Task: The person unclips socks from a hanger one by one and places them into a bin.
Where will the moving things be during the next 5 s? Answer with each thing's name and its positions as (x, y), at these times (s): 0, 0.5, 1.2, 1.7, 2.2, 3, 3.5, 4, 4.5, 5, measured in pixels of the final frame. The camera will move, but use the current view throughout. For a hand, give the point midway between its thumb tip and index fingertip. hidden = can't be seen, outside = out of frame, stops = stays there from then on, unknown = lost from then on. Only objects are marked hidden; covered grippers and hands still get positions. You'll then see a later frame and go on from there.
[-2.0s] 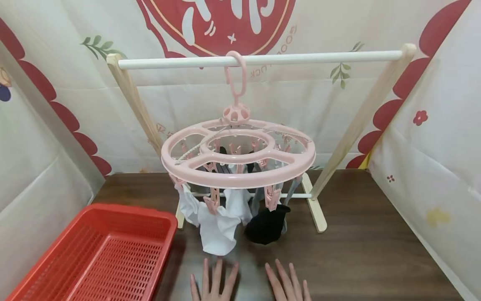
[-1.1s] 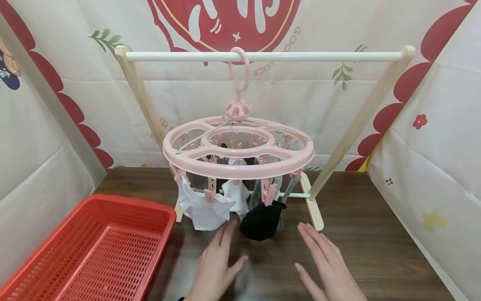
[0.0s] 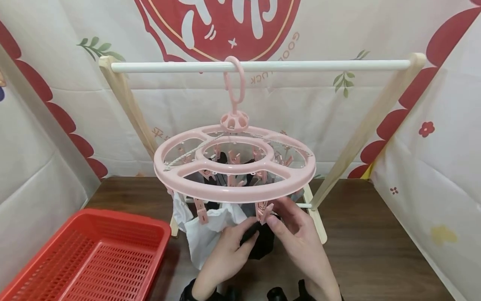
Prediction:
black sock: (261, 239) (256, 249) (252, 255) (248, 262) (233, 261) (197, 250) (164, 243) (139, 235) (117, 234) (110, 264)
left hand: (269, 229) (264, 233) (262, 244) (259, 251) (243, 251) (199, 242) (168, 228) (140, 218) (115, 224) (128, 223)
right hand: (273, 207) (262, 212) (263, 212) (273, 215) (287, 205) (280, 207) (275, 208) stops

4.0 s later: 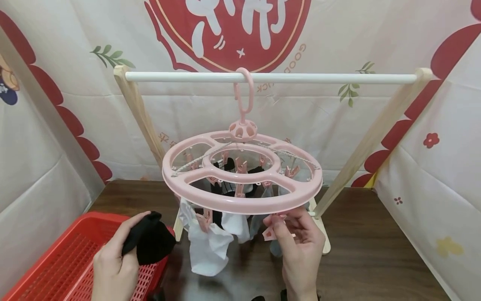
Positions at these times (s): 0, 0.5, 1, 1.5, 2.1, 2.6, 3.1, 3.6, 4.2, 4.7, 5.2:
black sock: (151, 239) (128, 237) (117, 272) stops
white sock: (209, 250) (209, 250) (209, 250) (209, 250) (213, 244) (220, 248) (228, 253) (241, 251) (238, 253) (235, 257) (228, 270)
left hand: (148, 222) (123, 227) (135, 226) (164, 222) (215, 245) (221, 246) (225, 255) (241, 259) (238, 262) (231, 262) (225, 254)
right hand: (281, 214) (281, 214) (281, 214) (281, 214) (268, 213) (242, 222) (236, 225) (232, 227) (236, 221) (239, 221) (242, 219)

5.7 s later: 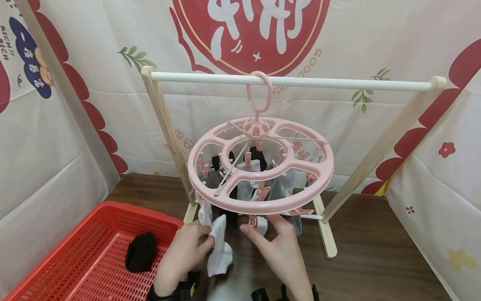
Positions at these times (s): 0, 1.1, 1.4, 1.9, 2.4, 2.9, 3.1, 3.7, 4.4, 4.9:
white sock: (219, 249) (171, 237) (165, 239) (153, 233) (142, 229) (134, 271) stops
left hand: (215, 242) (166, 221) (157, 219) (142, 221) (125, 220) (145, 214) (163, 211) (203, 212) (214, 218) (217, 219)
right hand: (252, 218) (250, 214) (251, 214) (254, 215) (255, 214) (255, 214) (255, 215) (255, 215) (252, 220) (244, 228)

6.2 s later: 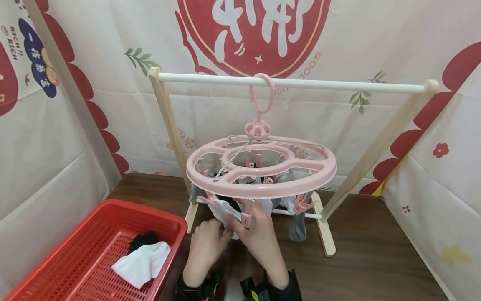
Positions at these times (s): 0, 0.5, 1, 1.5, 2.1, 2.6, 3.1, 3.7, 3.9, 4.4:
pink round clip hanger: (260, 162) (260, 162) (260, 162) (262, 163) (268, 162) (270, 160) (265, 158) stops
white sock: (226, 215) (222, 208) (225, 221) (228, 237) (261, 235) (275, 235) (286, 246) (277, 271) (292, 274) (311, 267)
left hand: (234, 232) (232, 235) (233, 234) (245, 216) (274, 231) (282, 237) (290, 250) (276, 267) (284, 267) (301, 253)
right hand: (237, 208) (212, 192) (206, 191) (228, 192) (263, 194) (291, 202) (312, 203) (316, 205) (319, 202) (325, 204)

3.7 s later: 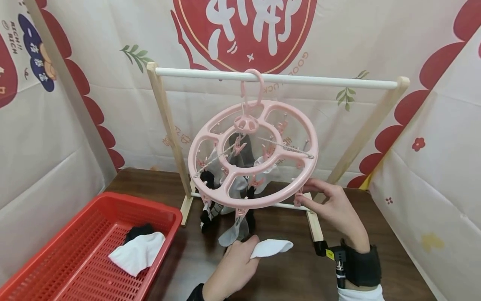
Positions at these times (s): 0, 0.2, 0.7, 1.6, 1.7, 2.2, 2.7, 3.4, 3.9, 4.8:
white sock: (268, 248) (281, 249) (298, 243) (151, 211) (145, 214) (139, 232) stops
gray sock: (234, 232) (234, 232) (234, 232) (234, 232) (234, 232) (234, 232) (234, 232) (234, 232) (234, 232) (269, 229)
left hand: (268, 252) (275, 250) (291, 237) (148, 210) (143, 214) (149, 231) (174, 232) (182, 243) (198, 233) (254, 235)
right hand: (305, 193) (307, 190) (313, 191) (317, 191) (317, 191) (308, 196) (256, 226) (219, 217) (225, 218) (274, 205)

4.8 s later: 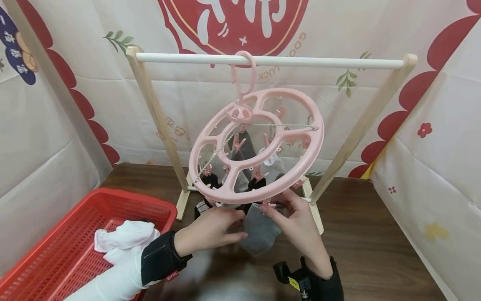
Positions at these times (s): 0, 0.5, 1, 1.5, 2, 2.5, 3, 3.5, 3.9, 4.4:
pink round clip hanger: (254, 144) (254, 143) (255, 141) (255, 141) (254, 140) (253, 138) (256, 137) (266, 137) stops
gray sock: (260, 230) (257, 228) (246, 229) (244, 230) (240, 235) (230, 231) (192, 218) (152, 213) (126, 207) (151, 230)
left hand: (250, 231) (261, 218) (257, 215) (252, 220) (245, 223) (233, 221) (192, 208) (145, 198) (123, 197) (139, 223)
right hand: (270, 201) (267, 201) (269, 197) (283, 193) (287, 190) (304, 184) (311, 178) (318, 178) (319, 180) (316, 183)

